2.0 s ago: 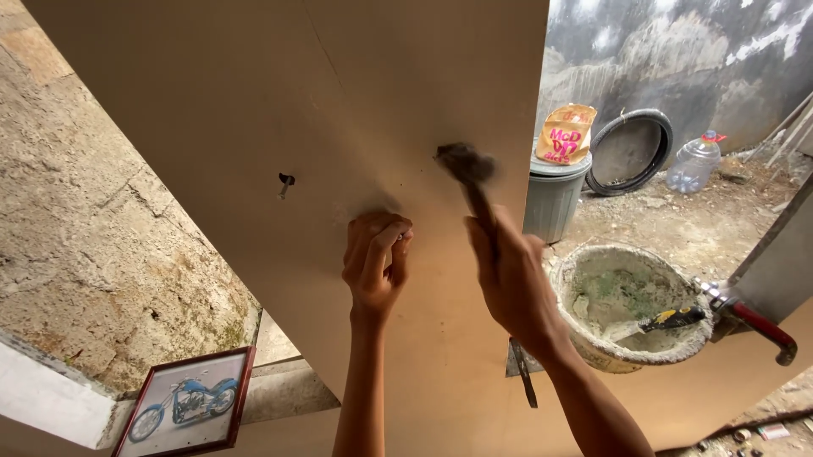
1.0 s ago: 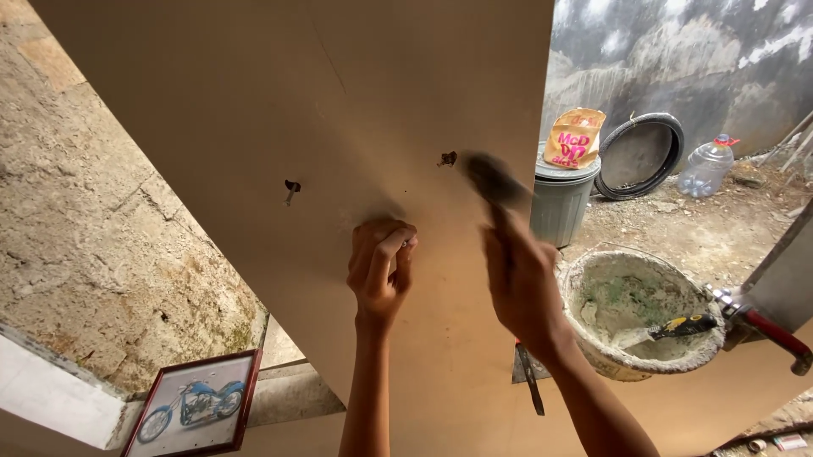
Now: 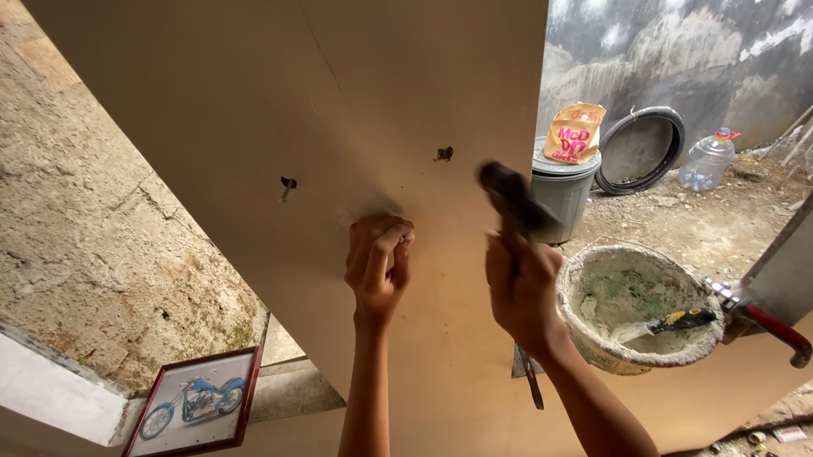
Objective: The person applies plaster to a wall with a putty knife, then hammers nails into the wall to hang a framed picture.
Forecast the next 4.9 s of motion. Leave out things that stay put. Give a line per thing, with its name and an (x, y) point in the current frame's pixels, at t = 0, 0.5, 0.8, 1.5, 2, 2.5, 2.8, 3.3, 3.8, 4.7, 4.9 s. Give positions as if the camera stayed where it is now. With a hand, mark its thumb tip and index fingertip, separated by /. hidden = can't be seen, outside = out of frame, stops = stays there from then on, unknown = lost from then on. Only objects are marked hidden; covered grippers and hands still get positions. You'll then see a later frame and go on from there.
ball-peen hammer with wooden handle: (516, 221) (488, 195) (473, 203) (511, 253) (456, 282) (436, 245) (439, 236) (439, 235) (390, 220) (423, 235) (378, 204)
small silver nail: (406, 236) (405, 234) (401, 235) (393, 235) (326, 220) (323, 197) (325, 202) (335, 207) (305, 233) (308, 246) (306, 246)
small silver nail: (286, 192) (286, 192) (286, 192) (286, 192) (286, 192) (286, 192) (307, 197) (341, 206) (286, 245) (266, 269) (264, 270)
left hand: (405, 225)/(405, 229) (400, 223)/(403, 229) (399, 225)/(400, 229) (391, 231)/(390, 230) (325, 222)/(318, 219) (325, 193)/(317, 188) (322, 191)/(323, 183) (340, 191)/(343, 188) (319, 220)/(311, 211) (318, 236)/(313, 227) (316, 233)/(310, 228)
right hand: (492, 234)/(483, 224) (485, 231)/(481, 207) (471, 230)/(470, 223) (492, 277)/(489, 295) (449, 307)/(450, 326) (432, 267)/(438, 287) (434, 259)/(437, 278) (435, 261)/(437, 283) (398, 252)/(403, 259) (407, 252)/(413, 271) (388, 239)/(391, 235)

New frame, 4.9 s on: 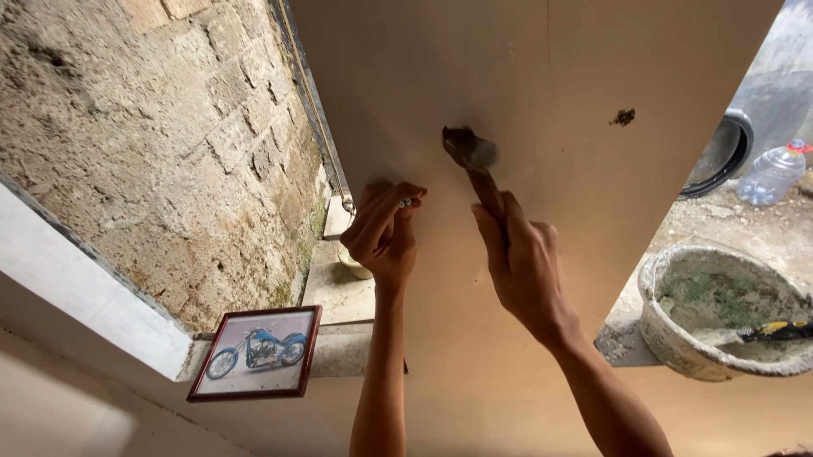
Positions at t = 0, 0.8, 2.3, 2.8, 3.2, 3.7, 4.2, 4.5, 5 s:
ball-peen hammer with wooden handle: (480, 175) (508, 205) (529, 242) (470, 166) (461, 177) (505, 205) (468, 164) (461, 163) (505, 197)
small silver nail: (408, 202) (415, 204) (421, 208) (423, 202) (424, 199) (426, 196) (422, 195) (425, 196) (427, 202)
right hand: (484, 213)/(485, 209) (497, 231)/(494, 213) (509, 243)/(507, 231) (477, 207)/(482, 208) (471, 214)/(474, 212) (486, 212)/(482, 208) (476, 206)/(478, 196) (473, 205)/(481, 212) (496, 218)/(501, 191)

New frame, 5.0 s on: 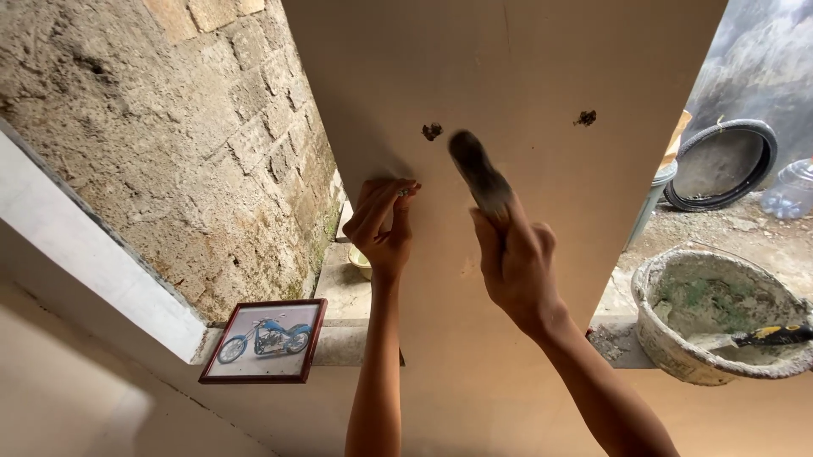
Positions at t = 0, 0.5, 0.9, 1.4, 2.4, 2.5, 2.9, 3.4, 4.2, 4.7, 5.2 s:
ball-peen hammer with wooden handle: (489, 190) (445, 159) (445, 162) (500, 192) (481, 187) (476, 175) (446, 157) (494, 182) (506, 209) (547, 262) (622, 407)
small silver nail: (401, 192) (395, 190) (396, 188) (405, 192) (405, 192) (404, 191) (398, 189) (407, 191) (419, 203) (461, 263) (560, 416)
small silver nail: (405, 190) (398, 188) (400, 187) (409, 191) (409, 191) (408, 189) (402, 188) (410, 190) (424, 201) (467, 261) (569, 418)
left hand: (407, 186)/(409, 180) (400, 184)/(401, 177) (402, 185)/(403, 177) (410, 187)/(410, 180) (411, 186)/(413, 179) (411, 186)/(410, 178) (407, 184)/(405, 178) (413, 187)/(414, 180) (424, 200)/(426, 192) (466, 257)/(466, 251) (561, 406)/(560, 401)
right hand: (481, 211)/(486, 186) (458, 201)/(468, 208) (455, 200)/(460, 204) (487, 218)/(488, 202) (471, 213)/(473, 195) (469, 198)/(471, 179) (456, 193)/(463, 196) (487, 215)/(485, 191) (500, 233)/(509, 246) (543, 286)/(541, 279) (619, 429)/(620, 433)

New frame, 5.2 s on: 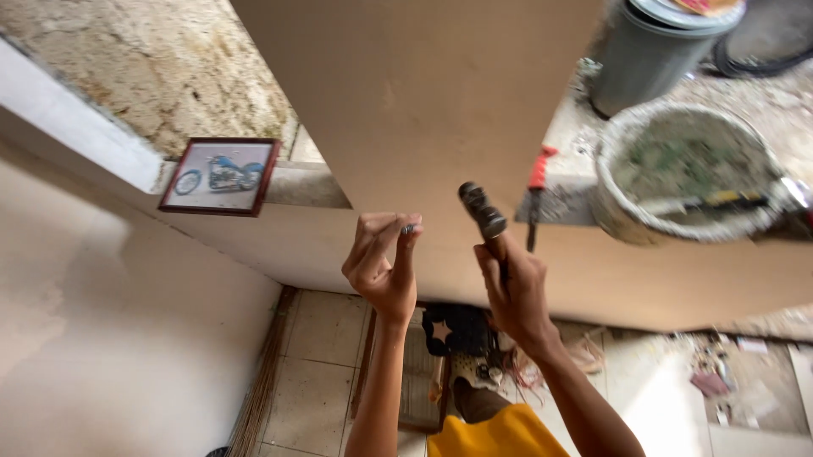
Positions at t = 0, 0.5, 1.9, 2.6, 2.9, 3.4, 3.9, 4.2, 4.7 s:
ball-peen hammer with wooden handle: (490, 231) (573, 375) (730, 271) (745, 262) (734, 278) (621, 354) (420, 416) (319, 414) (210, 377)
small silver nail: (408, 228) (514, 363) (661, 212) (658, 216) (658, 216) hidden hidden hidden hidden
small silver nail: (413, 228) (518, 366) (669, 210) (671, 215) (671, 215) hidden hidden hidden hidden
left hand: (418, 223)/(414, 217) (523, 362)/(522, 353) (673, 221)/(668, 218) (692, 249)/(692, 235) (708, 289)/(698, 266) (563, 408)/(532, 382) outside outside (184, 429)/(171, 419)
right hand: (482, 250)/(483, 253) (562, 401)/(559, 406) (737, 288)/(734, 300) (753, 281)/(751, 296) (740, 298)/(735, 310) (638, 385)/(646, 406) (436, 439)/(459, 445) (332, 431)/(358, 435) (220, 396)/(245, 401)

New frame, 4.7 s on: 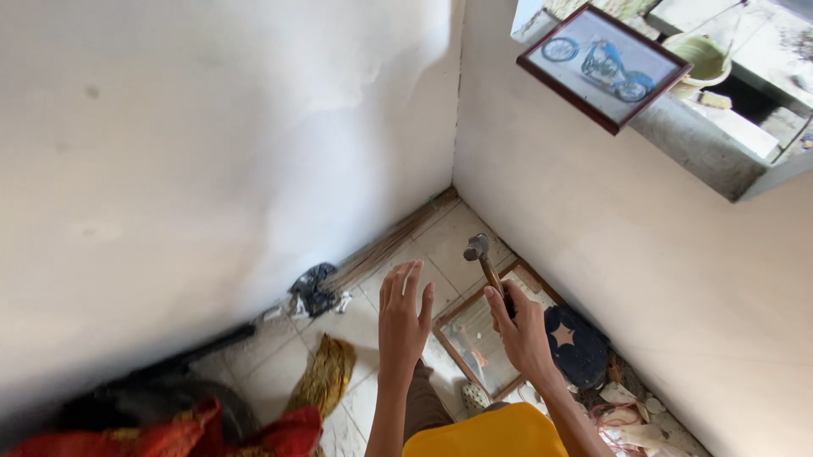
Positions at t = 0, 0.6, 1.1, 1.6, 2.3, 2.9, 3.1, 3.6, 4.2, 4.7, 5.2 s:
ball-peen hammer with wooden handle: (485, 263) (462, 194) (500, 103) outside outside outside outside outside outside outside outside
left hand: (431, 284)/(419, 263) (413, 171)/(410, 150) (467, 49)/(470, 28) outside outside outside outside outside outside outside outside
right hand: (489, 290)/(494, 310) (454, 211)/(453, 235) (490, 117)/(488, 139) (512, 2)/(510, 21) outside outside outside outside outside outside outside

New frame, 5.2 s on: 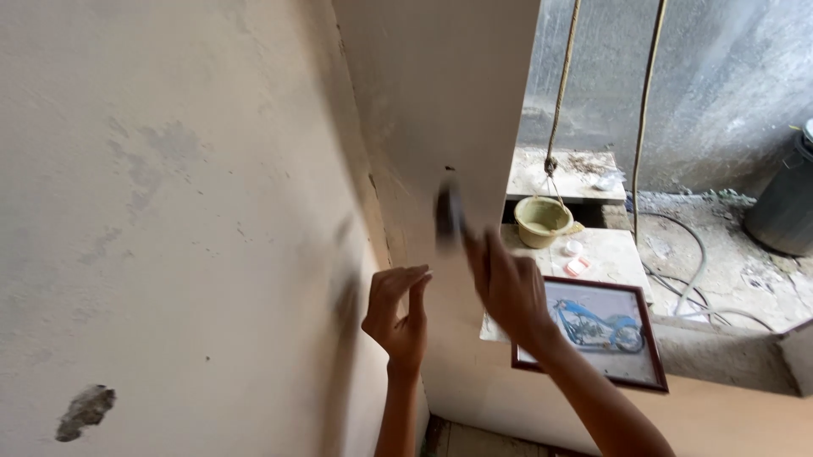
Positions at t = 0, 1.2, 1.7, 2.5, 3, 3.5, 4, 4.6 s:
ball-peen hammer with wooden handle: (462, 231) (455, 224) (462, 231) (453, 219) (459, 240) (447, 226) (459, 227) (455, 259)
left hand: (426, 273)/(421, 270) (432, 271)/(427, 267) (435, 267)/(430, 264) (436, 276)/(431, 273) (436, 274)/(432, 270) (440, 274)/(434, 270) stops
right hand: (469, 247)/(472, 233) (472, 257)/(483, 256) (473, 252)/(472, 226) (471, 248)/(478, 244) (468, 263)/(471, 233) (469, 260)/(480, 256) (472, 246)/(473, 240) (472, 285)/(482, 280)

